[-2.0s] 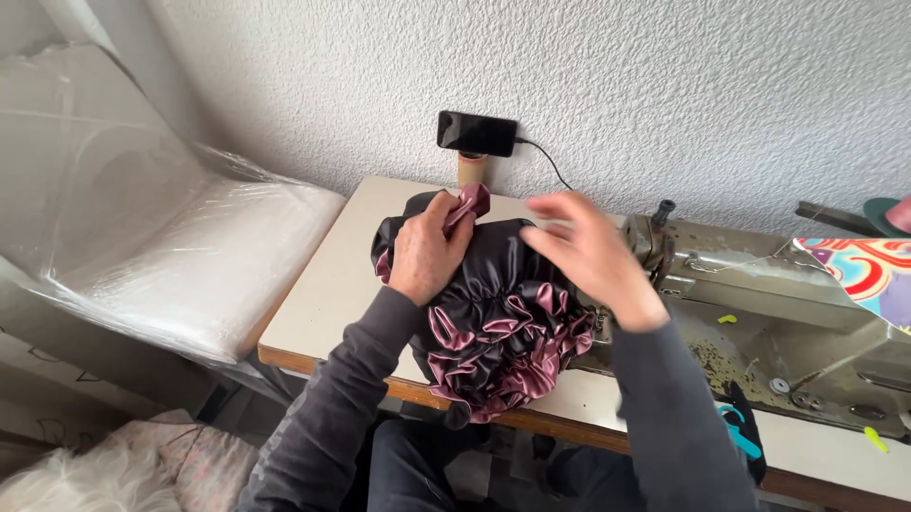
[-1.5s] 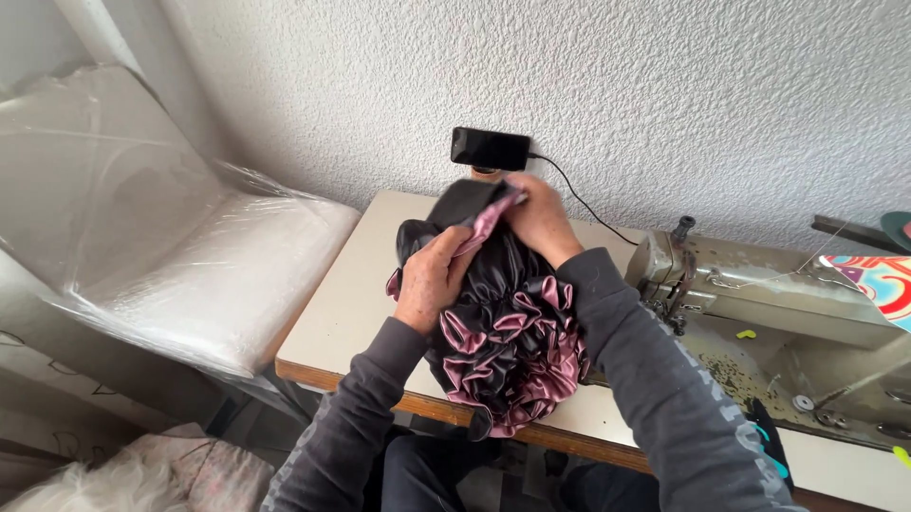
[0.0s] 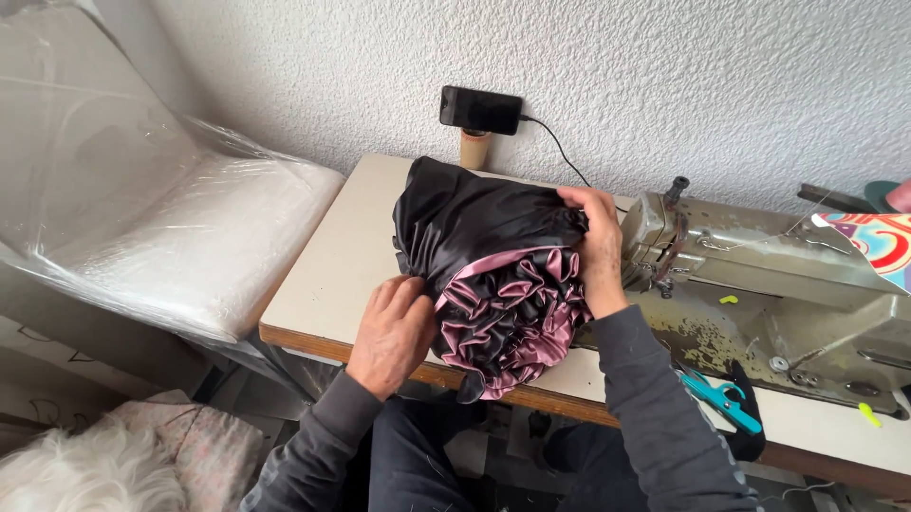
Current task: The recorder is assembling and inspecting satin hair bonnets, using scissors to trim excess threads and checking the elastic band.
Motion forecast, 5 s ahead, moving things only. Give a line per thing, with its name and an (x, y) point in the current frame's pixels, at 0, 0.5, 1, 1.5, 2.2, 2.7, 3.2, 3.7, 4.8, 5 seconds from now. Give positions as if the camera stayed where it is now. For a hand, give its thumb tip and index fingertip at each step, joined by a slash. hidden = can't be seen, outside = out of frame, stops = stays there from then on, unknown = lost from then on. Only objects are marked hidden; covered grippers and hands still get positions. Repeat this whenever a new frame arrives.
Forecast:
black satin bonnet with pink lining: (477, 220) (469, 226) (466, 213) (480, 214) (462, 213) (434, 216) (423, 216) (412, 235) (442, 246) (463, 232)
bundle of nested black and pink satin bonnets: (505, 313) (504, 312) (481, 316) (476, 332) (481, 321) (450, 320) (428, 309) (408, 318) (419, 345) (446, 323)
left hand: (429, 319)/(427, 303) (475, 359)/(420, 281) (433, 312)/(410, 252) (410, 299)/(429, 231) (401, 318)/(401, 272) (393, 298)/(362, 273) (370, 314)/(339, 298) (360, 307)/(328, 297) (372, 272)/(366, 249) (383, 273)/(379, 238)
right hand: (560, 228)/(562, 191) (544, 221)/(540, 206) (526, 248)/(537, 234) (507, 279)/(518, 265) (536, 208)/(546, 181) (515, 222)/(539, 198) (498, 235)/(507, 222) (479, 322)/(494, 300) (473, 372)/(472, 339) (507, 341)/(504, 320)

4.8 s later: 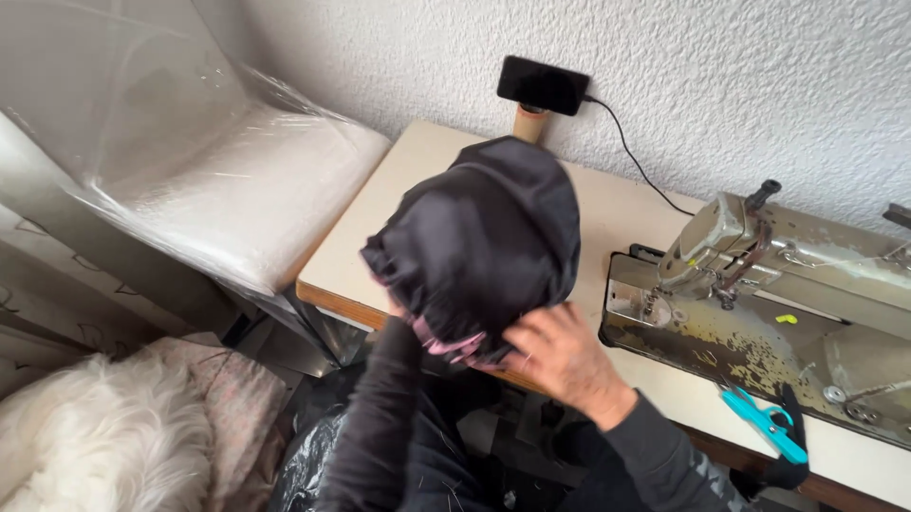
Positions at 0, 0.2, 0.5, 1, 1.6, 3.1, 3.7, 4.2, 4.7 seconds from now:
black satin bonnet with pink lining: (484, 235) (508, 222) (489, 249) (473, 244) (491, 245) (512, 254) (512, 252) (502, 238) (501, 242)
bundle of nested black and pink satin bonnets: (455, 337) (486, 318) (459, 358) hidden hidden hidden hidden hidden hidden
left hand: (407, 253)/(403, 229) (420, 255)/(419, 219) (382, 214)/(404, 232) (404, 204)/(408, 214) (407, 227)/(428, 219) (432, 218)/(444, 219) (439, 226)/(442, 213) (484, 332)/(496, 286) (446, 322)/(452, 318)
right hand: (506, 371)/(509, 336) (543, 342)/(544, 320) (522, 368)/(517, 342) (431, 364)/(416, 329) (417, 364)/(413, 327) (571, 341)/(571, 326) (575, 336)/(575, 324) (531, 342)/(538, 318) (584, 317)/(582, 304)

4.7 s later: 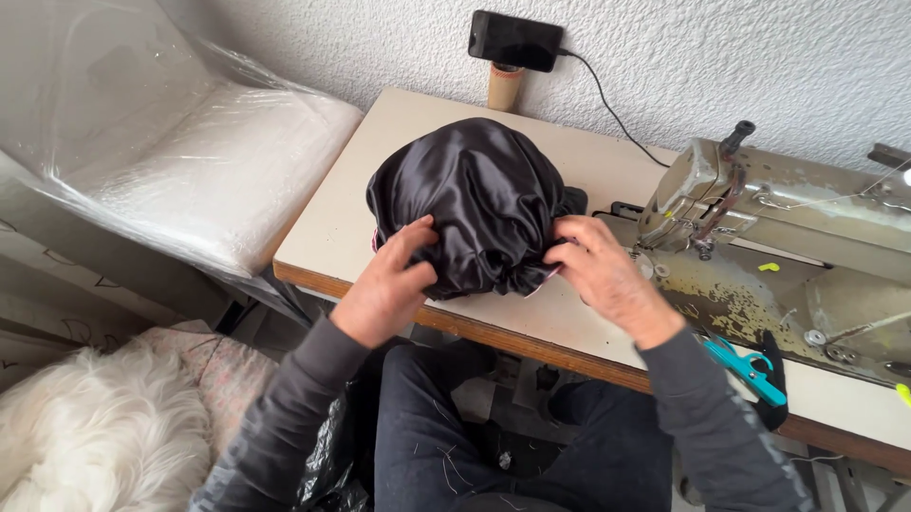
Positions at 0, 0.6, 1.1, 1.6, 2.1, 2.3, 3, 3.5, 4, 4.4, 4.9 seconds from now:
black satin bonnet with pink lining: (470, 203) (469, 204) (469, 205) (462, 198) (465, 148) (465, 159) (469, 180) (442, 169) (433, 158) (447, 153) (455, 144)
bundle of nested black and pink satin bonnets: hidden hidden hidden hidden (446, 228) (449, 241) (473, 252) (436, 234) (424, 222) (444, 223) (473, 230)
left hand: (420, 289)/(424, 283) (412, 301)/(409, 293) (425, 327)/(416, 316) (379, 205)/(386, 196) (417, 184)/(402, 129) (450, 185)/(445, 124) (449, 199)/(464, 174) (483, 234)/(501, 188) (489, 227)/(492, 200) (489, 238)/(505, 216) (480, 222)/(489, 167)
right hand: (559, 273)/(555, 260) (560, 285)/(553, 283) (552, 286)/(541, 268) (524, 261)/(527, 237) (453, 187)/(469, 178) (452, 186)/(469, 186) (516, 156)/(523, 137) (505, 148)/(510, 149) (475, 204)/(499, 180) (483, 145)/(485, 127) (468, 148)/(469, 116)

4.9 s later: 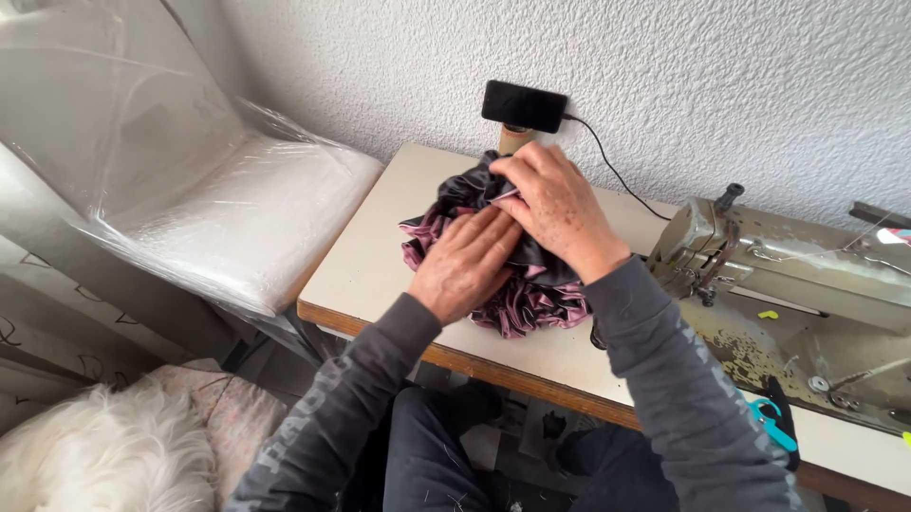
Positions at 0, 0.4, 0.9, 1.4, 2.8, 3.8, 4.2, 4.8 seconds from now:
black satin bonnet with pink lining: (487, 199) (502, 199) (512, 190) (521, 207) (524, 210) (487, 203) (478, 201) (463, 207)
bundle of nested black and pink satin bonnets: (501, 277) (518, 274) (503, 266) (509, 275) (505, 288) (495, 280) (475, 276) (452, 286)
left hand: (507, 269)/(518, 220) (529, 255)/(543, 222) (526, 250)/(527, 227) (462, 209)/(463, 204) (473, 217)/(461, 204) (491, 255)/(489, 207) (490, 225)/(496, 197) (495, 227)/(480, 225)
right hand: (498, 203)/(502, 176) (517, 180)/(520, 181) (531, 224)/(541, 188) (536, 204)/(552, 214) (490, 260)/(504, 253) (560, 238)/(557, 246) (524, 231)/(533, 221) (509, 251)/(514, 258)

